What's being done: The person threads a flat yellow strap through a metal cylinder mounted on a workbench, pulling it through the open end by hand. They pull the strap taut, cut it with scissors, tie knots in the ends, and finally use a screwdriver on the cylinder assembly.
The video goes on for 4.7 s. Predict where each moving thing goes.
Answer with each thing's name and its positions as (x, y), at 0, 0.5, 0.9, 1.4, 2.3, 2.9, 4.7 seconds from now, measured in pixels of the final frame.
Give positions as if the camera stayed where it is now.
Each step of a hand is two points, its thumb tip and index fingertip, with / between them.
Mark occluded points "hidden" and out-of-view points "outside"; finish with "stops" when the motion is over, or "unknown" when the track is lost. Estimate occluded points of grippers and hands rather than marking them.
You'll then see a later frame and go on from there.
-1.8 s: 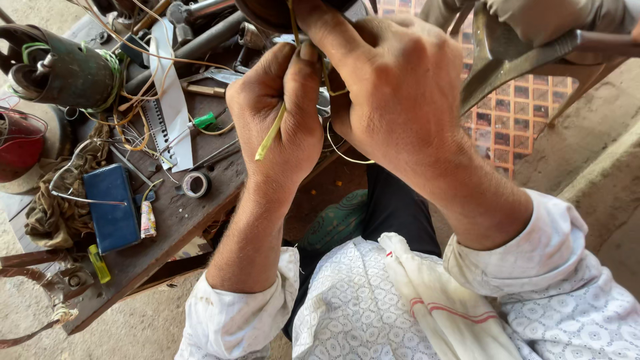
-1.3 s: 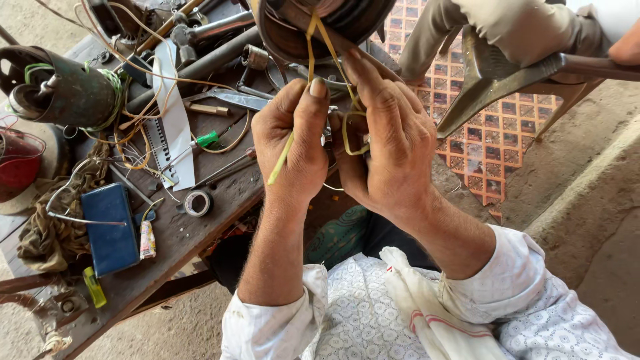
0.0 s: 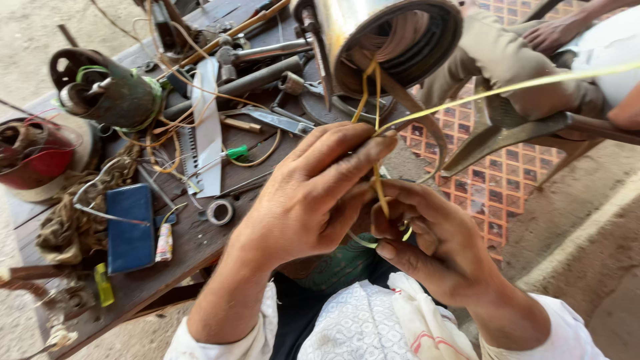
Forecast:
flat yellow strap: (377, 150) (365, 171) (368, 156) (343, 149) (359, 214) (365, 144) (391, 148)
left hand: (362, 191)/(391, 136) (374, 167)/(383, 133) (357, 185)/(370, 162) (359, 159)/(336, 167) (330, 148)/(324, 169) (349, 162)/(326, 177) (418, 135)/(393, 109)
right hand: (379, 246)/(374, 190) (393, 263)/(392, 233) (409, 162)/(411, 124) (369, 176)/(368, 161) (337, 131)/(289, 92) (388, 139)/(412, 133) (466, 103)/(477, 75)

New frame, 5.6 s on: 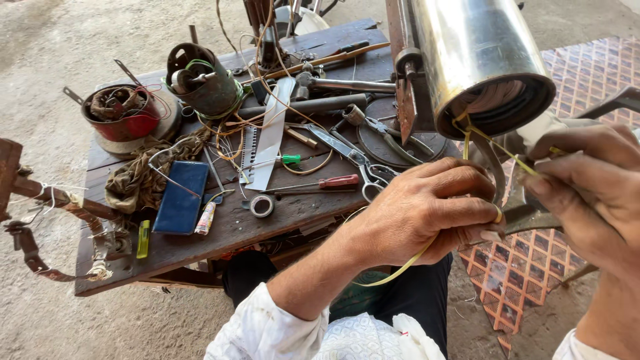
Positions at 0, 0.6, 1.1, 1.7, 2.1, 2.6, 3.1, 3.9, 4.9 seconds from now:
flat yellow strap: (468, 150) (451, 146) (447, 149) (454, 143) (454, 156) (447, 154) (439, 142) (438, 146) (456, 169)
left hand: (486, 237)/(492, 220) (466, 208)/(462, 198) (470, 211)/(469, 201) (480, 204)/(479, 196) (485, 212)/(478, 204) (479, 211)/(466, 203) (408, 215)/(432, 195) (391, 179)/(426, 163) (432, 182)/(460, 158)
right hand: (522, 177)/(527, 171) (532, 171)/(500, 169) (484, 149)/(479, 119) (494, 127)/(501, 114) (505, 117)/(515, 113) (484, 111)/(505, 110) (584, 190)/(530, 181) (421, 211)/(437, 188) (467, 196)/(503, 172)

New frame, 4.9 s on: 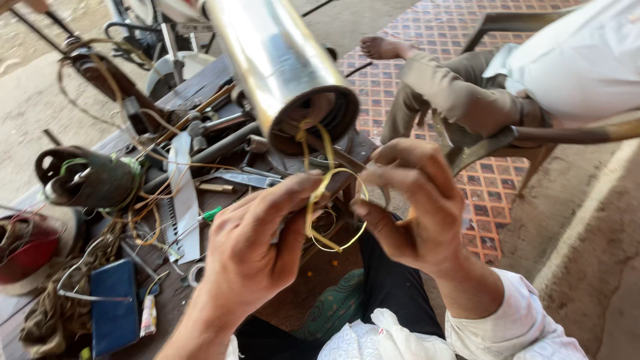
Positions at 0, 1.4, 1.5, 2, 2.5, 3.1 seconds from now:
flat yellow strap: (320, 185) (336, 154) (342, 153) (344, 134) (343, 146) (330, 161)
flat grey cable: (350, 162) (350, 162) (350, 162) (350, 162) (350, 162) (360, 177)
left hand: (307, 205)/(312, 178) (284, 221)/(298, 221) (277, 185)/(292, 197) (307, 191)/(278, 195) (284, 192)/(259, 199) (280, 148)/(198, 103)
right hand: (344, 203)/(360, 170) (508, 167)/(479, 191) (500, 139)/(472, 165) (459, 92)/(448, 115) (470, 134)/(455, 151) (388, 201)/(375, 178)

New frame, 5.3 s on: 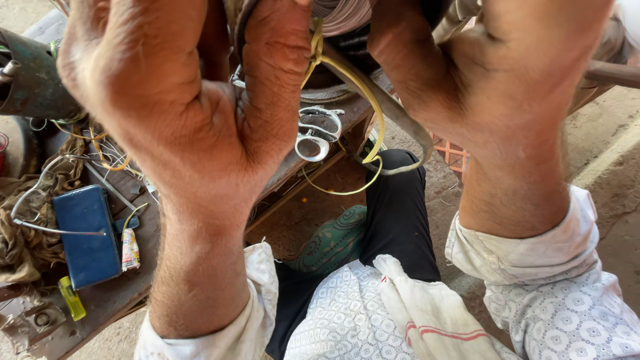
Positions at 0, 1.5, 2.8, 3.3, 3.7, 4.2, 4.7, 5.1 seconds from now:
flat yellow strap: (368, 98) (382, 109) (344, 79) (288, 137) (255, 188) stops
large metal scissors: (312, 135) (312, 135) (312, 135) (312, 135) (312, 135) (276, 109) (288, 136) (336, 193)
flat grey cable: (405, 122) (391, 91) (411, 108) stops
left hand: (274, 30)/outside (283, 52)/outside (377, 142)/(253, 39) (313, 183)/(287, 143) (225, 245)/(219, 221) (282, 255)/(282, 236) (220, 204)/(185, 166) (285, 62)/outside
right hand: outside (390, 137)/(415, 116) (391, 48)/(378, 9) (457, 163)/(474, 156) (331, 172)/(321, 165) (317, 136)/(316, 120) (300, 165)/(323, 161) (363, 220)/(361, 213)

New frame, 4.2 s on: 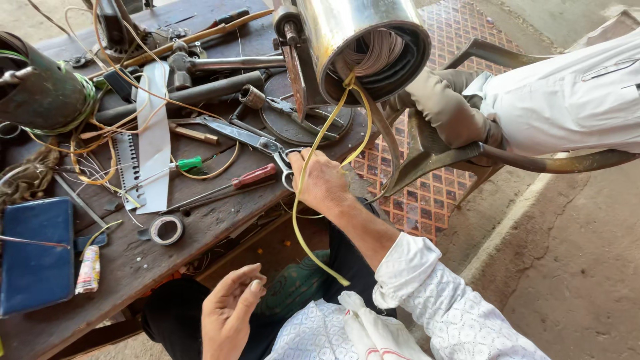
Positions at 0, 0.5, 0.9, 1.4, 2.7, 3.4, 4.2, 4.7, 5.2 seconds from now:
flat yellow strap: (308, 160) (308, 160) (308, 160) (308, 160) (349, 97) (320, 96) (242, 159) (333, 47) (363, 66)
large metal scissors: (268, 146) (278, 167) (322, 213) (386, 246) (339, 204) (334, 204) (292, 171) (273, 156) (273, 156)
flat grey cable: (390, 140) (390, 140) (390, 140) (390, 140) (390, 140) (390, 140) (390, 140) (390, 140) (336, 149)
left hand: (255, 284)/(256, 267) (243, 198)/(223, 162) (331, 91)/outside (307, 79)/(325, 12) (328, 106)/(330, 135) (297, 113)/(305, 133) (274, 162)/(252, 137) (321, 89)/(336, 11) (335, 62)/(372, 3)
right hand: (297, 174)/(297, 161) (283, 196)/(302, 196) (341, 242)/(337, 239) (383, 291)/(379, 282) (384, 253)/(329, 254) (367, 256)/(327, 258) (299, 203)/(317, 189) (345, 204)/(355, 188) (359, 183)/(371, 170)

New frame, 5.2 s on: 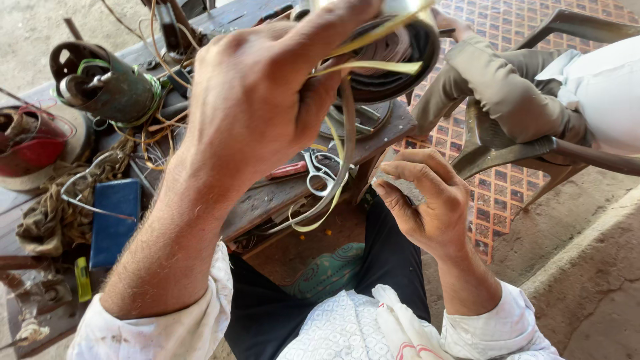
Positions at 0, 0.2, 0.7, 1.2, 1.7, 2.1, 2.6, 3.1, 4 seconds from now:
flat yellow strap: (345, 66) (237, 93) (244, 247) (280, 258) (317, 260) (301, 255) (319, 238) (312, 272) (295, 233)
flat grey cable: (348, 145) (359, 155) stops
left hand: (333, 61)/outside (234, 111)/(242, 91) (212, 236)/(230, 229) (243, 235)/(257, 230) (287, 259)/(273, 239) (304, 285)/(312, 269) (295, 293)/(286, 294) (305, 244)/(292, 243) (331, 268)/(328, 259)
right hand: (379, 180)/(391, 167) (383, 188)/(388, 180) (345, 205)/(345, 199) (312, 267)/(316, 262) (349, 277)/(359, 273) (346, 284)/(354, 295) (355, 268)/(355, 259) (298, 231)/(295, 210) (297, 271)/(294, 263)

